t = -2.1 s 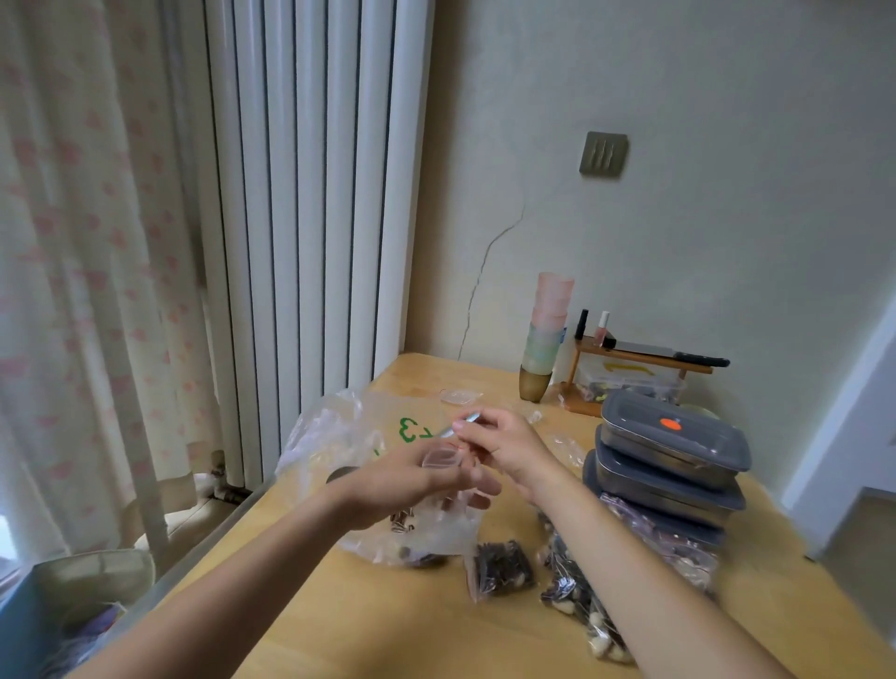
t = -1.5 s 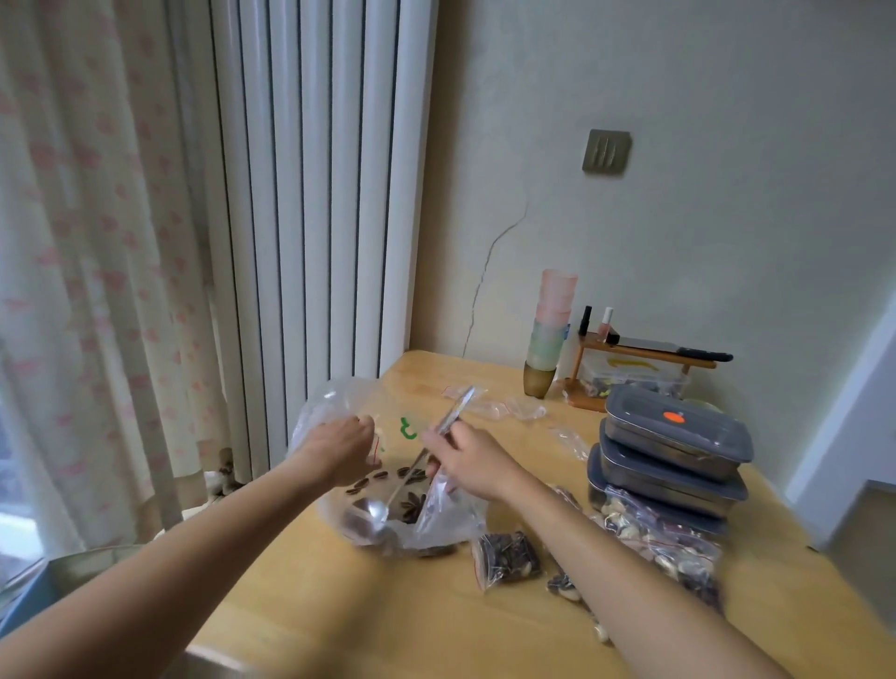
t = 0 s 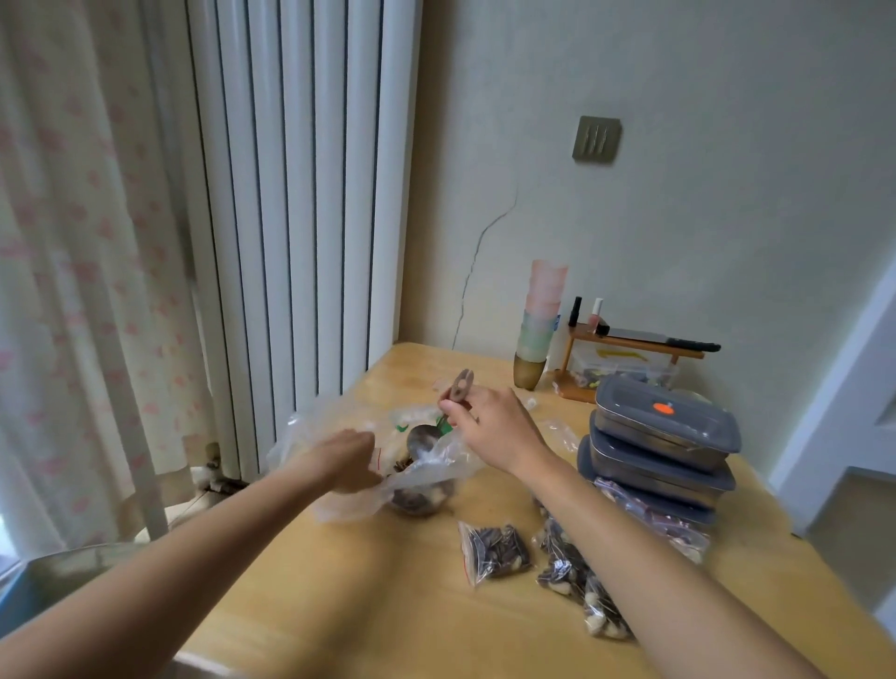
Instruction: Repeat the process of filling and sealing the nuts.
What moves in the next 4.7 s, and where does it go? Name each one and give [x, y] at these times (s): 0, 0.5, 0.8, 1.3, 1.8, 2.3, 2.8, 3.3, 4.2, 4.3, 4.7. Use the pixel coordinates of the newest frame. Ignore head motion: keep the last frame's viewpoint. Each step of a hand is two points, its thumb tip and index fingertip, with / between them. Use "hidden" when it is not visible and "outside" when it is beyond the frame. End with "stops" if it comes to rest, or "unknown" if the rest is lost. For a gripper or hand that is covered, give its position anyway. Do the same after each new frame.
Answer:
long metal spoon: [445, 416] [460, 391] [466, 389] [502, 415] [490, 419] [487, 422] [486, 410] [471, 393] [423, 380] stops
large clear plastic bag with green print: [385, 459] [387, 458] [401, 442] [420, 447] [415, 446] [406, 452] [406, 454] [394, 453] stops
small clear zip bag: [375, 459] hidden hidden hidden hidden [386, 454] [391, 452] [404, 444] [398, 439] stops
left hand: [377, 469]/[360, 463] [378, 492]/[359, 477] [385, 442]/[382, 442] [385, 436]/[387, 439] [401, 458]/[393, 438] [383, 480]/[371, 450] [410, 486]/[389, 456] [414, 468]/[400, 453] [424, 457]/[407, 441] [428, 454]/[409, 442] [410, 455]/[399, 438]
right hand: [445, 398]/[444, 410] [454, 393]/[462, 414] [466, 390]/[470, 405] [508, 405]/[504, 418] [512, 390]/[502, 407] [519, 393]/[510, 406] [514, 383]/[499, 398] [492, 353]/[485, 377] [425, 353]/[429, 354] stops

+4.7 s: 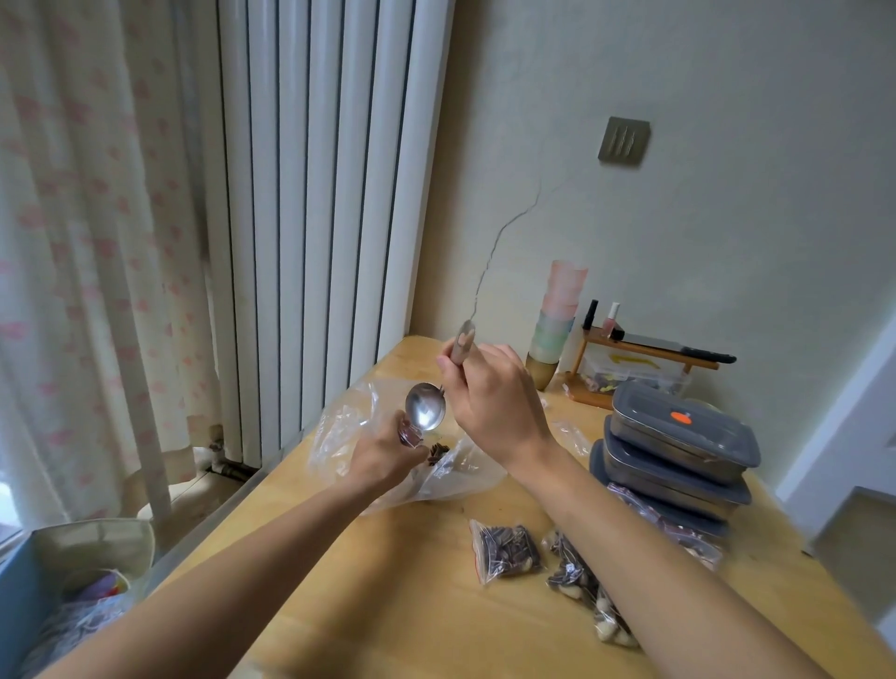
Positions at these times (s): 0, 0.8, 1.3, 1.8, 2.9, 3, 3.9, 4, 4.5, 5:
long metal spoon: [447, 377] [503, 404] [503, 401] [510, 423] [507, 400] [506, 397] [443, 376] [446, 371] [443, 374] [437, 372]
large clear plastic bag with green print: [406, 448] [405, 453] [410, 453] [435, 453] [402, 432] [401, 433] [394, 446] stops
small clear zip bag: [407, 434] [403, 454] hidden hidden hidden hidden [426, 437] [425, 437] stops
left hand: [424, 450]/[413, 432] [400, 478]/[384, 472] [422, 438]/[411, 418] [441, 425]/[444, 430] [426, 450]/[394, 409] [433, 450]/[403, 409] [439, 431]/[408, 399] [441, 431]/[407, 395] [432, 437]/[405, 392] [432, 427]/[405, 385]
right hand: [450, 348]/[453, 356] [504, 392]/[504, 406] [503, 393]/[500, 405] [515, 403]/[510, 422] [543, 381]/[526, 400] [540, 377]/[523, 396] [430, 365]/[437, 362] [436, 360]/[440, 352] [436, 355]/[439, 349] [438, 351]/[439, 343]

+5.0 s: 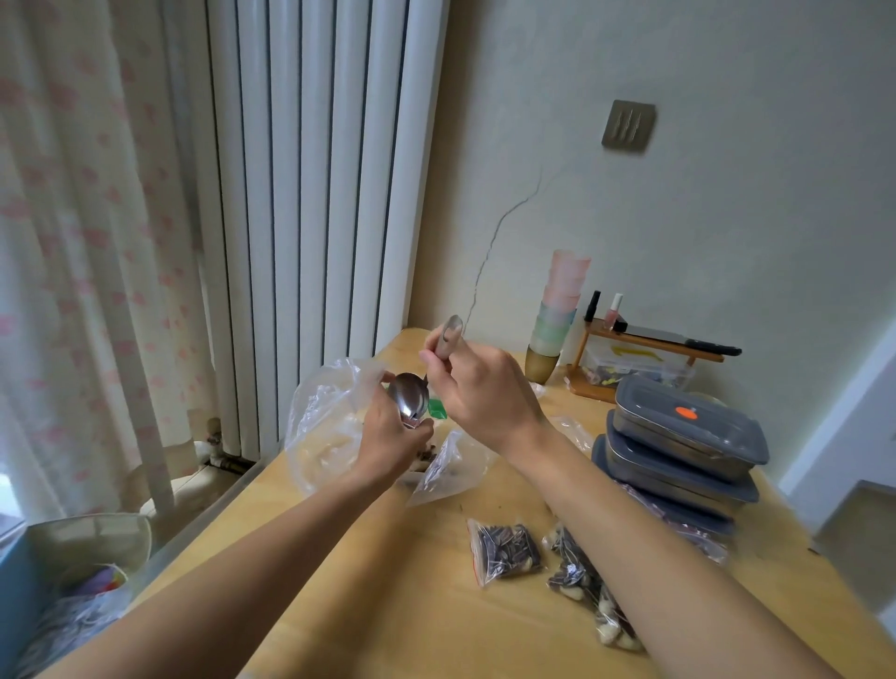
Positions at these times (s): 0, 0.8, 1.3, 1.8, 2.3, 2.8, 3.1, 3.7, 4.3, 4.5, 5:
long metal spoon: [431, 370] [492, 402] [464, 466] hidden hidden hidden [458, 494] stops
small clear zip bag: [416, 431] [398, 420] [427, 440] [426, 465] [424, 462] [429, 473] [495, 430] [571, 503] [571, 489] stops
left hand: [429, 423]/[401, 379] [409, 415]/[402, 414] [435, 446]/[431, 415] [412, 416]/[425, 409] [402, 441]/[423, 429] [411, 439]/[428, 429] [421, 453]/[429, 451] [435, 523]/[444, 481] [421, 479]/[423, 444] [435, 510]/[424, 457] [438, 490]/[439, 459]
right hand: [433, 345]/[436, 337] [511, 385]/[496, 404] [470, 439]/[462, 465] [438, 441]/[429, 438] [441, 450]/[443, 435] [422, 452]/[433, 451] [510, 416]/[507, 420] [584, 473]/[581, 473] [550, 429]/[550, 444] [515, 420]/[508, 421] [481, 399]/[472, 400]

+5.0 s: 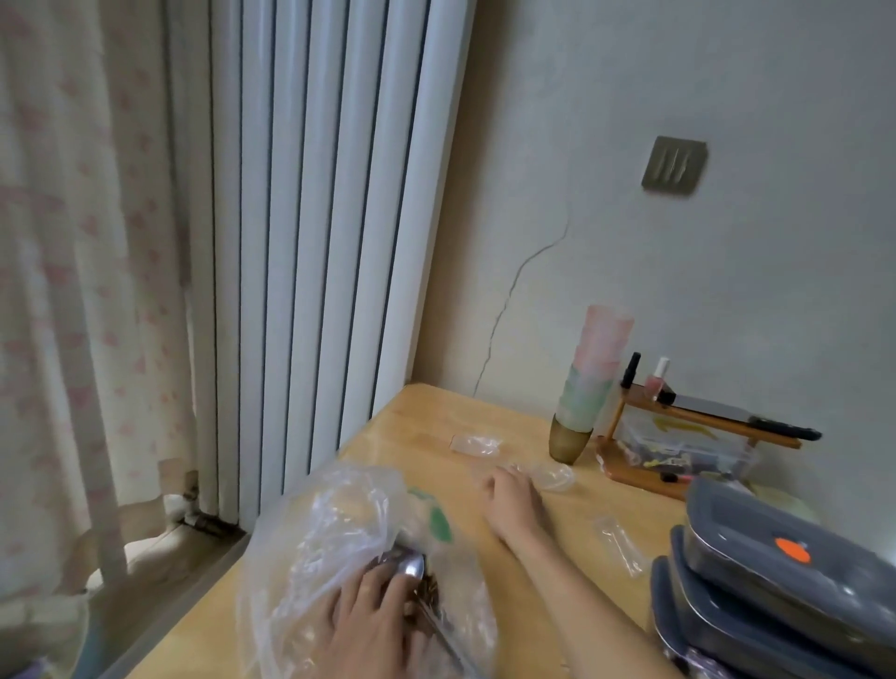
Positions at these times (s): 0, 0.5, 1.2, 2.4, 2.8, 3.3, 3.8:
small clear zip bag: [486, 476] [477, 499] [410, 615] [414, 599] [396, 587] [395, 608] [388, 622]
left hand: [437, 645]/[440, 589] outside/[414, 581] outside/[410, 537] [437, 646]/[415, 576] [420, 634]/[417, 583] [409, 628]/[391, 607] [407, 643]/[380, 625]
right hand: [497, 487]/[484, 485] [479, 496]/[479, 509] [427, 597]/[412, 594] [407, 577]/[426, 572] [385, 600]/[396, 617] [401, 602]/[405, 591] [394, 602]/[421, 593]

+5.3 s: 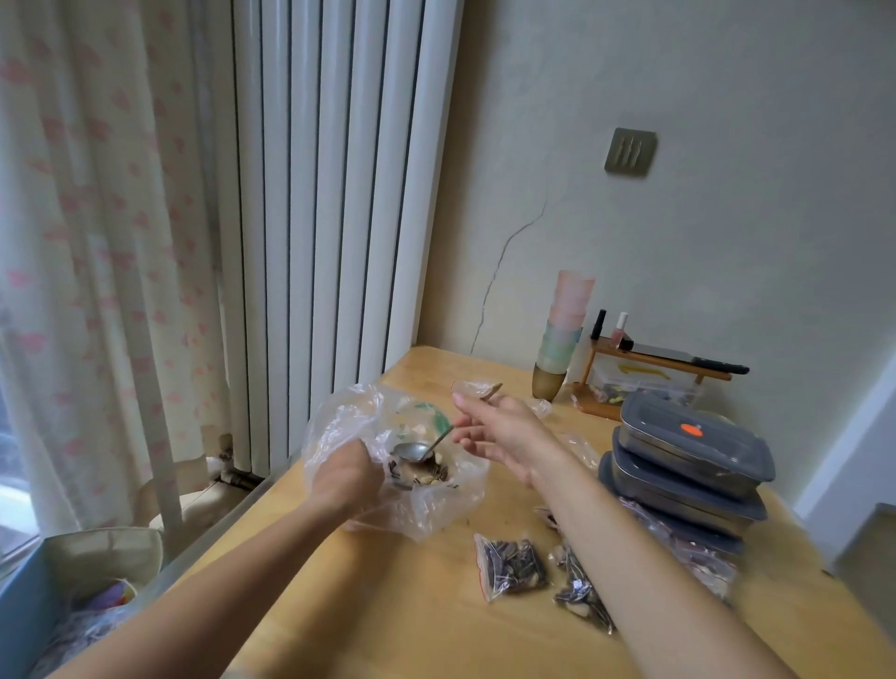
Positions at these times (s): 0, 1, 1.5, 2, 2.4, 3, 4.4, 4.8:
long metal spoon: [445, 434] [481, 415] [474, 406] [494, 446] [486, 434] [486, 420] [417, 388] [426, 376]
large clear plastic bag with green print: [395, 456] [398, 449] [406, 443] [414, 437] [376, 450] [370, 443] stops
small clear zip bag: [378, 455] hidden hidden hidden hidden [396, 454] [407, 444] [402, 442]
left hand: [358, 468]/[367, 476] [390, 442]/[381, 462] unknown
right hand: [454, 399]/[460, 413] [485, 402]/[483, 421] [474, 404]/[470, 424] [505, 444]/[488, 450] [506, 428]/[487, 435] [506, 407]/[486, 419] [411, 378]/[418, 393] [422, 364]/[429, 373]

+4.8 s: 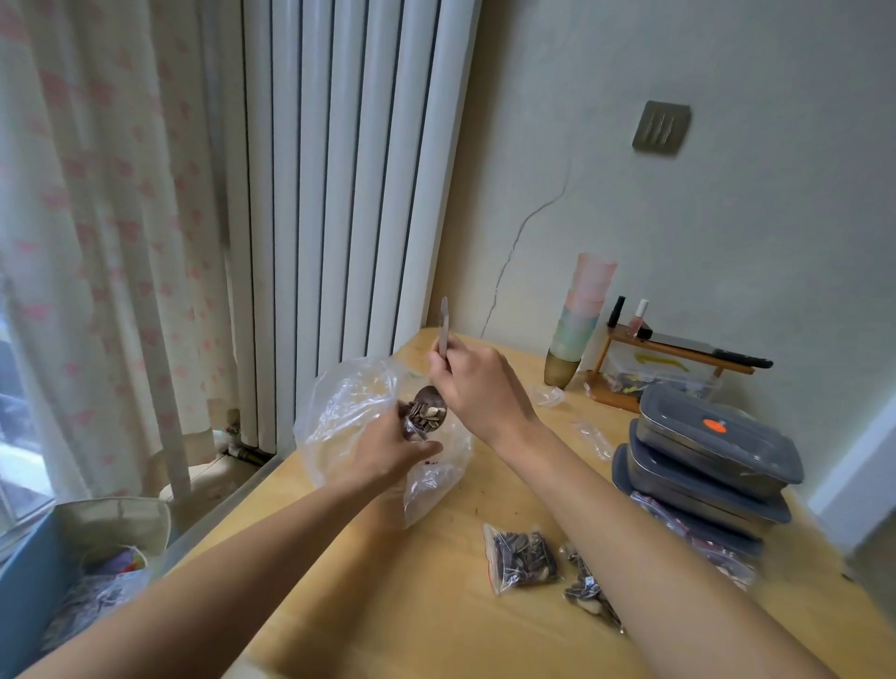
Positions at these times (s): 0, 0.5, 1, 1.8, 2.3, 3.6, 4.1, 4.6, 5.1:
long metal spoon: [440, 361] [438, 359] [435, 358] [450, 379] [471, 388] [492, 401] [491, 418] [501, 429] [491, 381]
large clear plastic bag with green print: [378, 431] [378, 431] [378, 431] [378, 431] [394, 424] [445, 407] [436, 409] [428, 412] [416, 429]
small clear zip bag: [412, 427] [410, 425] [412, 419] hidden hidden hidden hidden hidden [378, 424]
left hand: [441, 449]/[418, 422] [439, 441]/[418, 424] [444, 428]/[425, 426] [394, 448]/[418, 369] [391, 451]/[399, 410] [419, 379]/[415, 364] unknown
right hand: [436, 348]/[442, 358] [433, 345]/[442, 356] [436, 341]/[443, 348] [451, 362]/[453, 383] [469, 382]/[475, 408] [488, 395]/[486, 405] [485, 409]/[483, 422] [501, 416]/[485, 436] [515, 350]/[503, 374]

